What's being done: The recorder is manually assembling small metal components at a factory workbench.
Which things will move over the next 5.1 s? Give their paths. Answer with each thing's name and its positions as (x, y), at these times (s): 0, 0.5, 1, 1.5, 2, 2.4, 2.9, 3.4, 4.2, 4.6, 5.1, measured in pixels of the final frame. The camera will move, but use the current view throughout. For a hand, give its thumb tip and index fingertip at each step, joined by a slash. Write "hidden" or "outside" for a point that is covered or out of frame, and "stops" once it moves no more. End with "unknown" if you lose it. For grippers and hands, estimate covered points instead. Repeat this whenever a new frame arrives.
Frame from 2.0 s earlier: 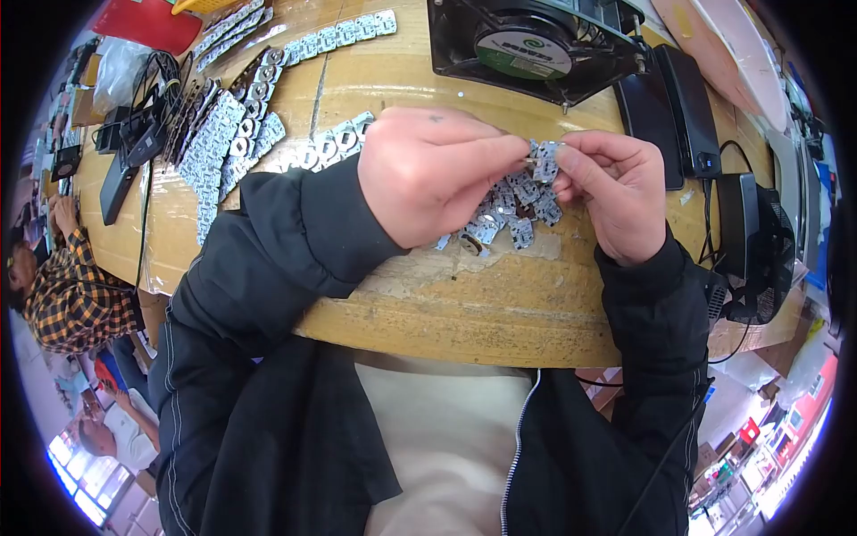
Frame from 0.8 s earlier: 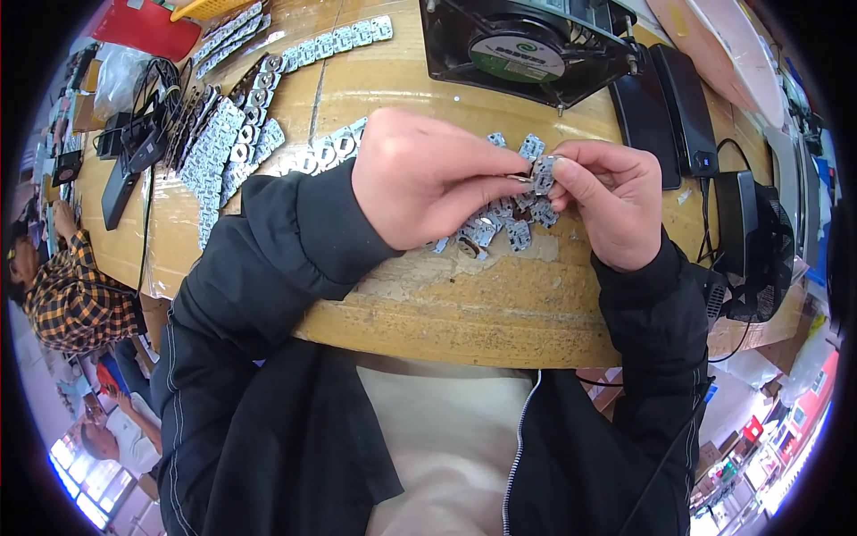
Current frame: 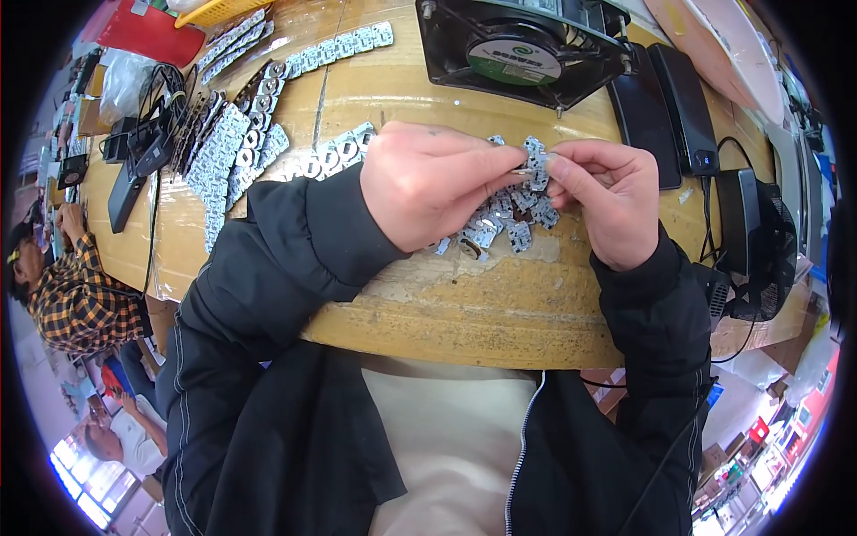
short white circuit board strip: (520, 172) (515, 171) (512, 162) (515, 178) (514, 183) (517, 182) (512, 169) (510, 189) (485, 165) (489, 150) (491, 160)
small white circuit board: (537, 169) (537, 169) (534, 161) (532, 176) (531, 178) (533, 179) (534, 166) (528, 186) (535, 169) (539, 152) (538, 150)
left hand: (505, 181)/(519, 155) (505, 187)/(510, 160) (507, 178)/(507, 154) (503, 188)/(515, 166) (499, 188)/(514, 167) (498, 190)/(518, 167) (500, 181)/(510, 159) (505, 196)/(515, 169) (514, 186)/(515, 174) (501, 162)/(511, 141) (495, 173)/(509, 145)
right hand: (550, 165)/(540, 155) (560, 159)/(548, 151) (549, 160)/(539, 137) (546, 169)/(537, 149) (548, 167)/(534, 154) (547, 168)/(533, 159) (554, 162)/(541, 148) (550, 193)/(544, 173) (545, 179)/(533, 166) (562, 151)/(547, 145) (560, 146)/(545, 140)

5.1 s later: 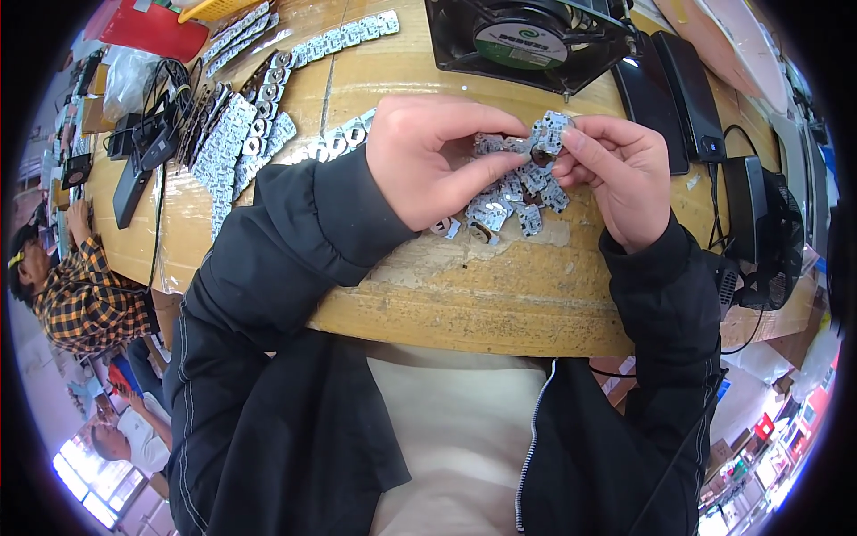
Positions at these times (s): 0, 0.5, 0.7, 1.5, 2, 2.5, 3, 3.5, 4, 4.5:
short white circuit board strip: (501, 145) (503, 139) (513, 144) (521, 157) (518, 152) (512, 132) (525, 148) (511, 145) (518, 153) (507, 145)
small white circuit board: (546, 135) (542, 145) (543, 145) (546, 151) (543, 150) (539, 144) (545, 143) (540, 150) (546, 153) hidden
left hand: (505, 157)/(518, 130) (511, 148)/(520, 126) (508, 156)/(519, 135) (500, 163)/(519, 140) (502, 164)/(513, 141) (499, 142)/(503, 123) (508, 163)/(522, 140) stops
right hand: (569, 131)/(553, 126) (558, 146)/(546, 141) (558, 145)/(547, 140) (561, 147)/(546, 139) (558, 151)/(545, 142) (558, 144)/(546, 135) (562, 141)/(548, 133) (560, 141)/(545, 130) (565, 156)/(554, 142) (545, 163)/(534, 143)

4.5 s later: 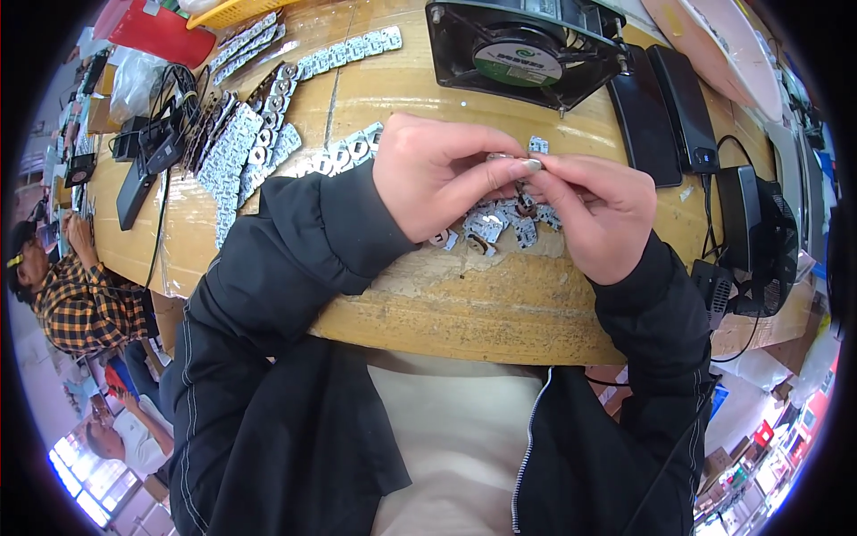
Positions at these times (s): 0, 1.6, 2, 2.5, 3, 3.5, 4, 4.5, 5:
short white circuit board strip: (506, 158) (531, 208) (518, 185) (519, 197) (518, 174) (518, 172) (526, 171) (526, 158) (524, 151)
left hand: (512, 167)/(520, 155) (504, 202)/(522, 185) (498, 190)/(517, 177) (509, 200)/(521, 188) (506, 184)/(514, 169) (502, 181)/(506, 164) (509, 167)/(520, 172) (492, 156)/(518, 151) (501, 137)/(515, 151)
right hand: (542, 176)/(532, 156) (556, 160)/(546, 146) (542, 172)/(532, 161) (547, 171)/(534, 160) (559, 173)/(545, 162) (541, 182)/(526, 169) (545, 169)/(528, 160) (547, 161)/(532, 151) (545, 158)/(531, 147)

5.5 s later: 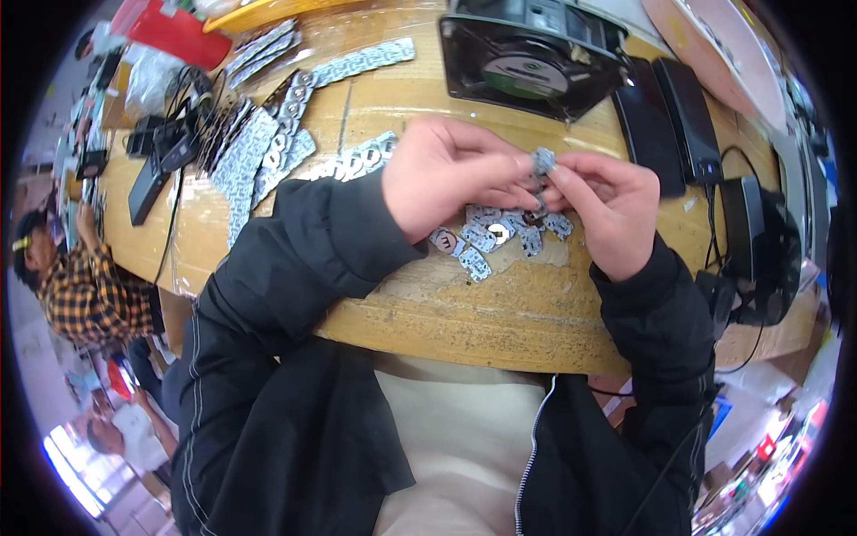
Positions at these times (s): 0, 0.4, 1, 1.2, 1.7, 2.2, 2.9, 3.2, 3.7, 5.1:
long white circuit board strip with round battery clips: (356, 161) (356, 161) (356, 161) (387, 175) (442, 143) (515, 186) (523, 185) (521, 193) (518, 206) (528, 182)
coin cell battery: hidden (583, 157) (572, 161) (569, 159) (566, 165) (550, 186) (561, 183) (551, 195) (547, 202) hidden
left hand: (516, 150)/(529, 166) (488, 193)/(479, 176) (388, 160)/(390, 143) (367, 186)/(376, 148) (422, 140)/(430, 124) (496, 214)/(485, 193) (493, 198)/(495, 181) (493, 207)/(483, 192) (496, 215)/(491, 197) (493, 198)/(512, 182)
right hand: (558, 175)/(547, 164) (591, 162)/(583, 151) (585, 162)/(575, 154) (581, 162)/(572, 151) (578, 168)/(569, 157) (564, 185)/(554, 176) (575, 184)/(564, 178) (562, 195)/(549, 190) (556, 201)/(546, 199) (554, 195)/(553, 177)

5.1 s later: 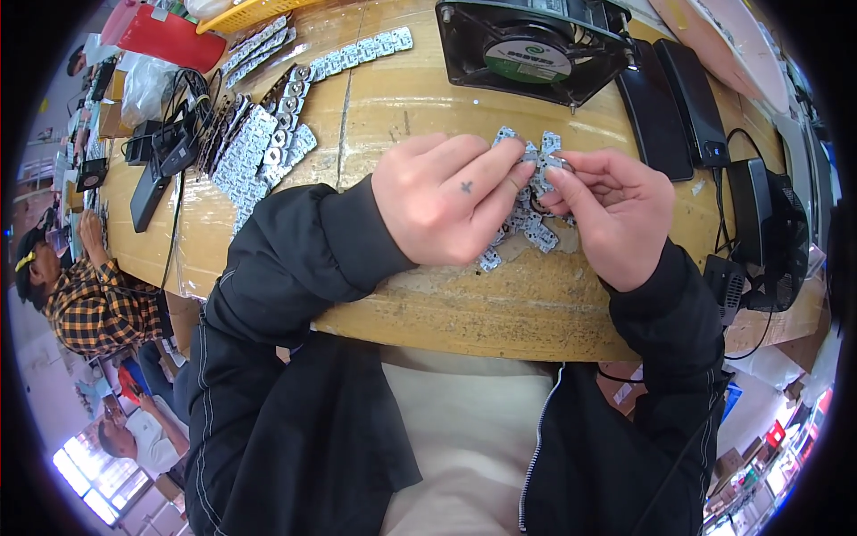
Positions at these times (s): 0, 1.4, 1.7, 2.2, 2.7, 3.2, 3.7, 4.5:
small white circuit board: hidden hidden hidden hidden hidden hidden (552, 173) (564, 158)
left hand: (490, 182)/(509, 165) (511, 187)/(517, 165) (512, 180)/(518, 157) (507, 183)/(521, 158) (508, 186)/(530, 164) (496, 198)/(527, 174) (492, 188)/(515, 166) (516, 185)/(522, 165)
right hand: (553, 176)/(551, 158) (559, 171)/(550, 147) (562, 164)/(553, 145) (568, 168)/(555, 151) (564, 166)/(553, 153) (555, 183)/(544, 163) (565, 177)/(559, 157) (574, 165)/(567, 140)

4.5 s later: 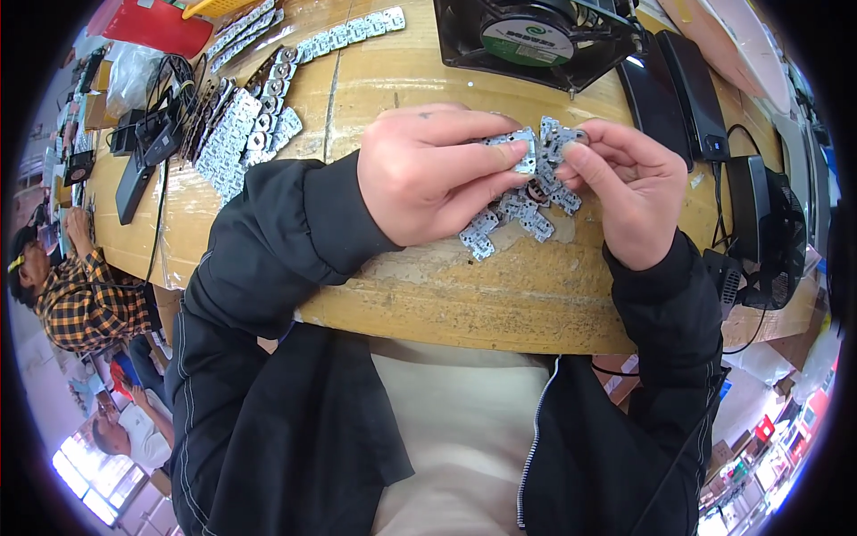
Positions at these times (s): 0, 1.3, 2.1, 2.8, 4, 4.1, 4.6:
long white circuit board strip with round battery clips: (517, 149) (516, 145) (518, 172) (527, 162) (517, 161) (515, 154) (518, 151)
coin cell battery: hidden hidden (552, 167) (562, 168) (560, 165) (560, 162) (559, 150)
left hand: (510, 172)/(518, 151) (509, 169)/(521, 148) (503, 179)/(534, 139) (501, 188)/(521, 168) (511, 191)/(516, 166) (512, 184)/(517, 159) (517, 180)/(516, 158)
right hand: (572, 153)/(564, 127) (567, 158)/(560, 134) (559, 168)/(547, 156) (560, 174)/(557, 157) (563, 172)/(556, 147) (568, 165)/(560, 141) (561, 159)/(552, 139)

